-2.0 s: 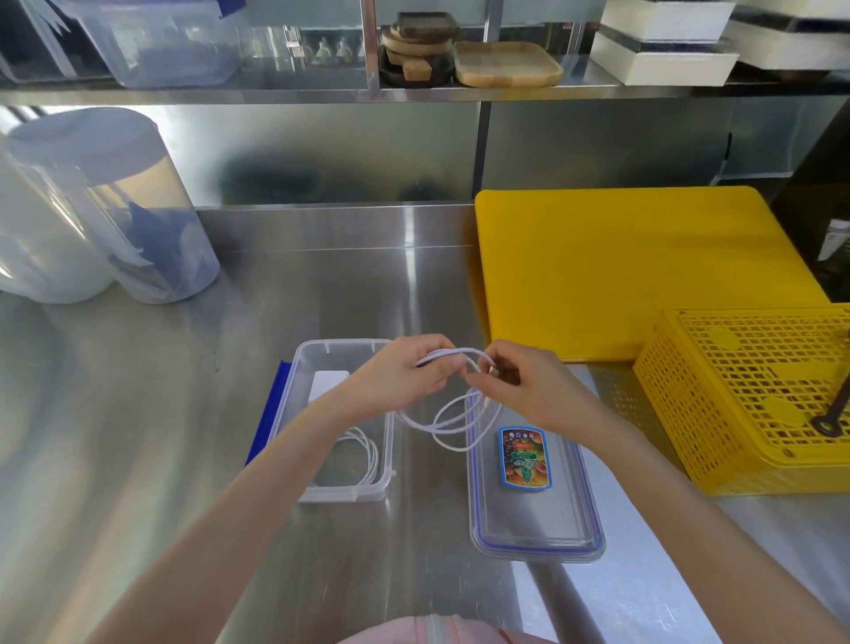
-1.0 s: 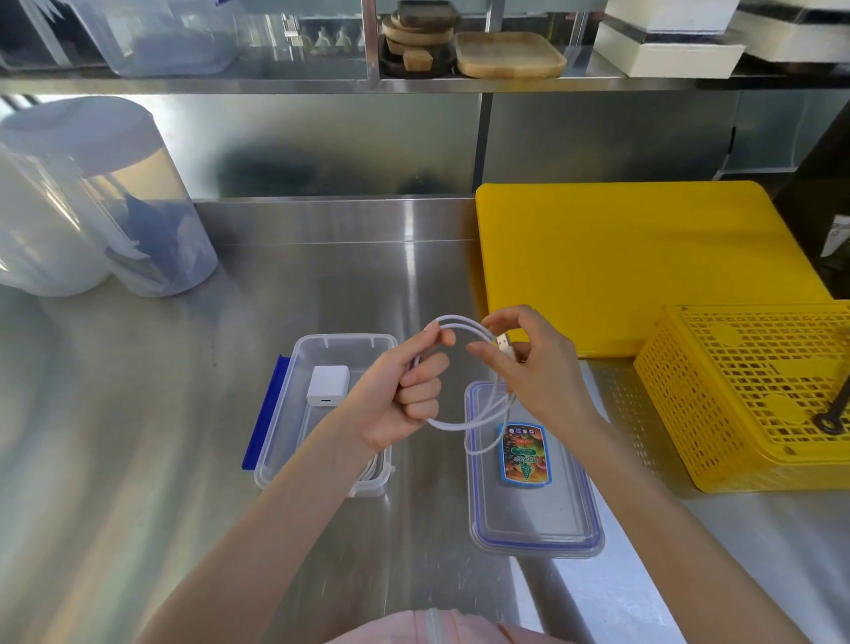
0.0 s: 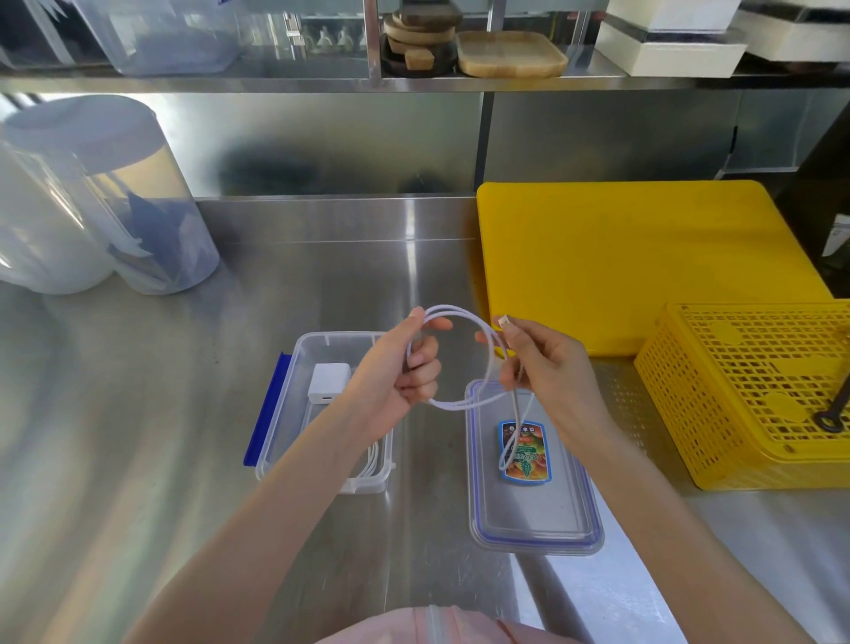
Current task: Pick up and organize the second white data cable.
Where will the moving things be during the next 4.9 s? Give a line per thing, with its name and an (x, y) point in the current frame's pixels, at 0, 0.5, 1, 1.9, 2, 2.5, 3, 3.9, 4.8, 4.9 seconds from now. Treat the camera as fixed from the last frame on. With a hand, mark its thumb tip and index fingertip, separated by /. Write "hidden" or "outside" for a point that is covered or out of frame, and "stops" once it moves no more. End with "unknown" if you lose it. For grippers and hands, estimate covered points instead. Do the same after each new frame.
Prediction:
white data cable: (461, 365) (466, 369) (465, 406) (467, 378) (469, 382) (463, 372) (442, 333) (442, 321) (447, 335) (438, 339)
left hand: (422, 308)/(451, 330) (446, 312)/(460, 345) (482, 352)/(477, 388) (439, 324)/(450, 344) (446, 332)/(458, 349) (437, 312)/(442, 345) (392, 281)/(399, 315) (390, 287)/(392, 324) (405, 300)/(411, 337) (403, 298)/(406, 335)
right hand: (506, 325)/(487, 318) (476, 331)/(455, 303) (456, 377)/(448, 345) (479, 337)/(465, 310) (484, 337)/(465, 314) (482, 334)/(464, 325) (498, 384)/(486, 388) (474, 316)/(459, 324) (447, 356)/(432, 341) (458, 357)/(436, 354)

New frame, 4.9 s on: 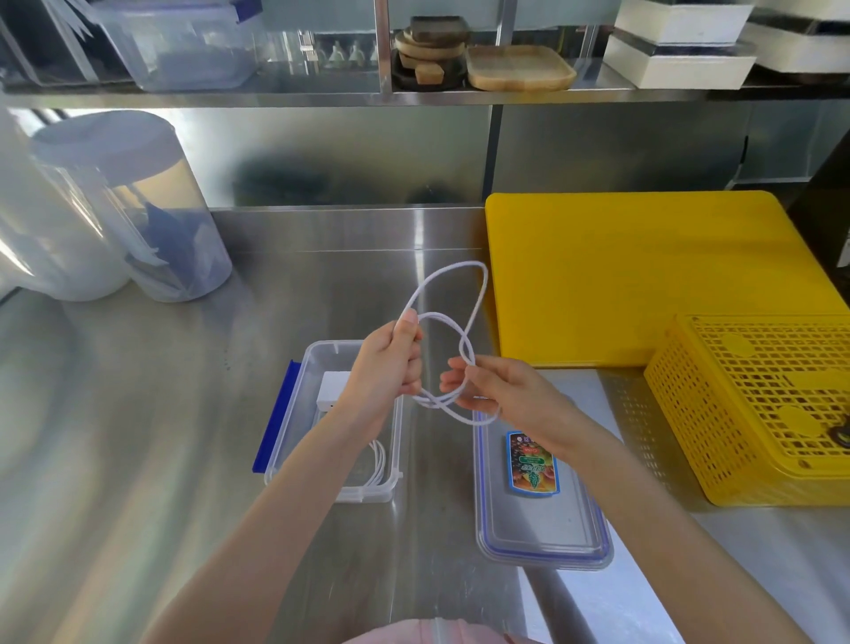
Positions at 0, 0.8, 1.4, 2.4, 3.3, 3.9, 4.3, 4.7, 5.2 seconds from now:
white data cable: (446, 349) (388, 328) (466, 321) (449, 342) (370, 309) (422, 334) (459, 355) (464, 426) (458, 408)
left hand: (412, 309)/(414, 345) (334, 299)/(331, 329) (410, 293)/(415, 325) (403, 300)/(405, 332) (296, 286)/(312, 302) (390, 307)/(400, 320) (428, 332)/(435, 349) (466, 358)/(476, 398) (477, 368)/(480, 388)
right hand: (466, 368)/(444, 364) (581, 332)/(559, 341) (489, 329)/(477, 335) (479, 353)/(456, 352) (540, 361)/(520, 374) (467, 387)/(466, 354) (464, 351)/(465, 361) (470, 407)/(472, 407) (465, 383)/(468, 383)

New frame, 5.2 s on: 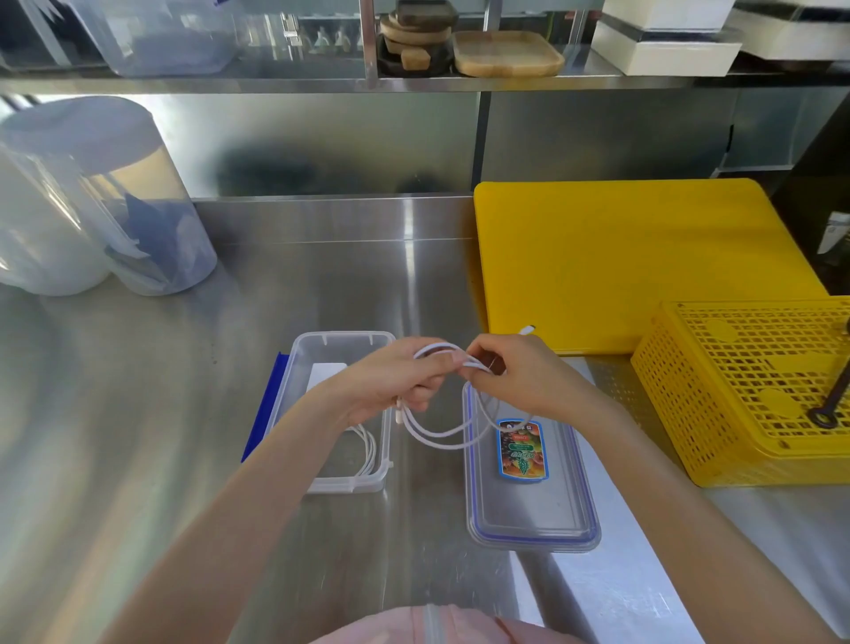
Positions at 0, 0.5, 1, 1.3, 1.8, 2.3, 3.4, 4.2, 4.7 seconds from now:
white data cable: (448, 396) (389, 333) (409, 324) (430, 324) (441, 340) (426, 344) (391, 321) (437, 328) (448, 324)
left hand: (465, 355)/(468, 375) (371, 297)/(370, 310) (373, 276)/(384, 302) (385, 280)/(398, 303) (406, 305)/(419, 330) (389, 301)/(401, 323) (347, 308)/(368, 326) (403, 330)/(424, 341) (450, 351)/(460, 345)
right hand: (454, 371)/(457, 371) (513, 329)/(502, 337) (504, 344)/(514, 346) (504, 322)/(490, 339) (462, 317)/(441, 342) (450, 362)/(434, 357) (433, 369)/(413, 360) (451, 350)/(448, 334) (462, 343)/(456, 335)

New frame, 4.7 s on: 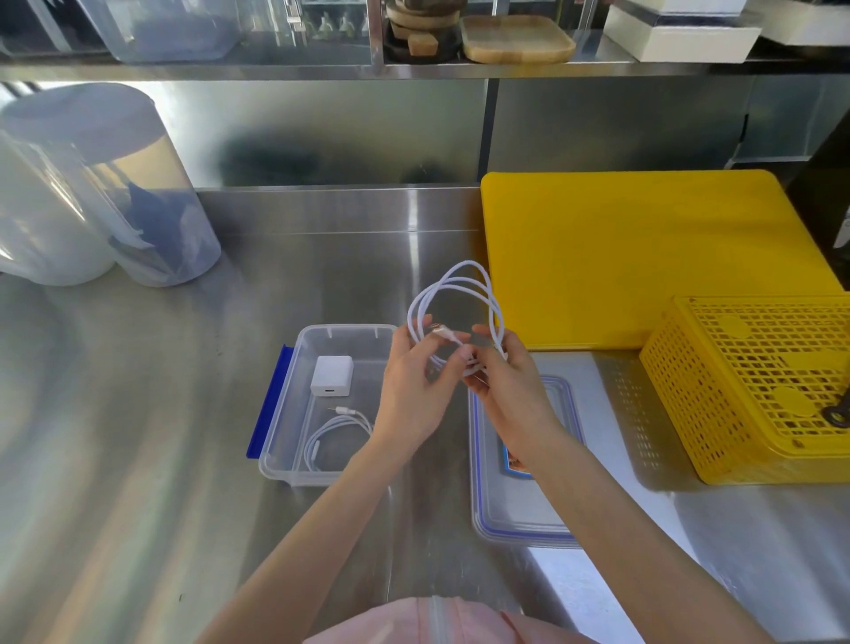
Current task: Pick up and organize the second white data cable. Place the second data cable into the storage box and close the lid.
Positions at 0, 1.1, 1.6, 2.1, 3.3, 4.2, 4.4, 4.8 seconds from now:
white data cable: (456, 319) (455, 338) (451, 355) (449, 386) (412, 391) (346, 439) (349, 441) (354, 440)
left hand: (457, 346)/(468, 340) (379, 309)/(405, 321) (408, 324)/(428, 345) (412, 329)/(427, 342) (394, 349)/(398, 377) (320, 401)/(325, 383) (330, 405)/(332, 386) (328, 422)/(343, 384)
right hand: (469, 338)/(464, 330) (483, 357)/(473, 334) (477, 362)/(454, 344) (454, 336)/(435, 342) (420, 340)/(409, 323) (356, 395)/(360, 393) (360, 398)/(360, 396) (371, 405)/(369, 400)

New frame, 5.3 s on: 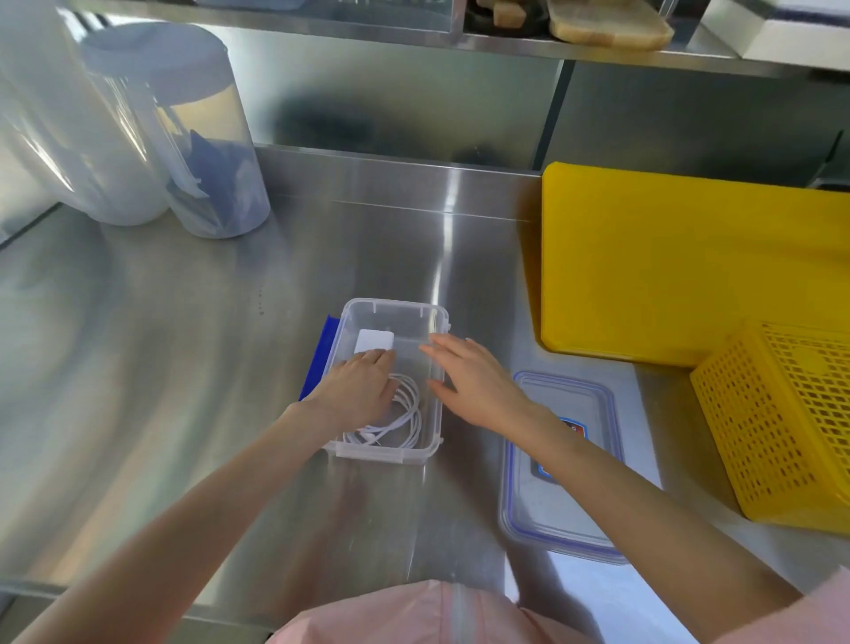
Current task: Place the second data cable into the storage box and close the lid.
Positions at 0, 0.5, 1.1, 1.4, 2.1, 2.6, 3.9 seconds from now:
clear plastic lid with colorful sticker: (563, 459) (563, 459) (561, 460) (553, 449) (451, 361) (387, 367) (384, 371)
left hand: (393, 377)/(392, 355) (506, 389)/(505, 346) (526, 458)/(507, 414) (536, 446)/(508, 399) (392, 354)/(398, 314) (324, 368)/(334, 332) (331, 364)/(328, 387)
right hand: (427, 378)/(420, 336) (538, 411)/(545, 364) (612, 461)/(624, 461) (608, 453)/(607, 446) (497, 363)/(501, 353) (429, 367)/(435, 358) (423, 375)/(440, 356)

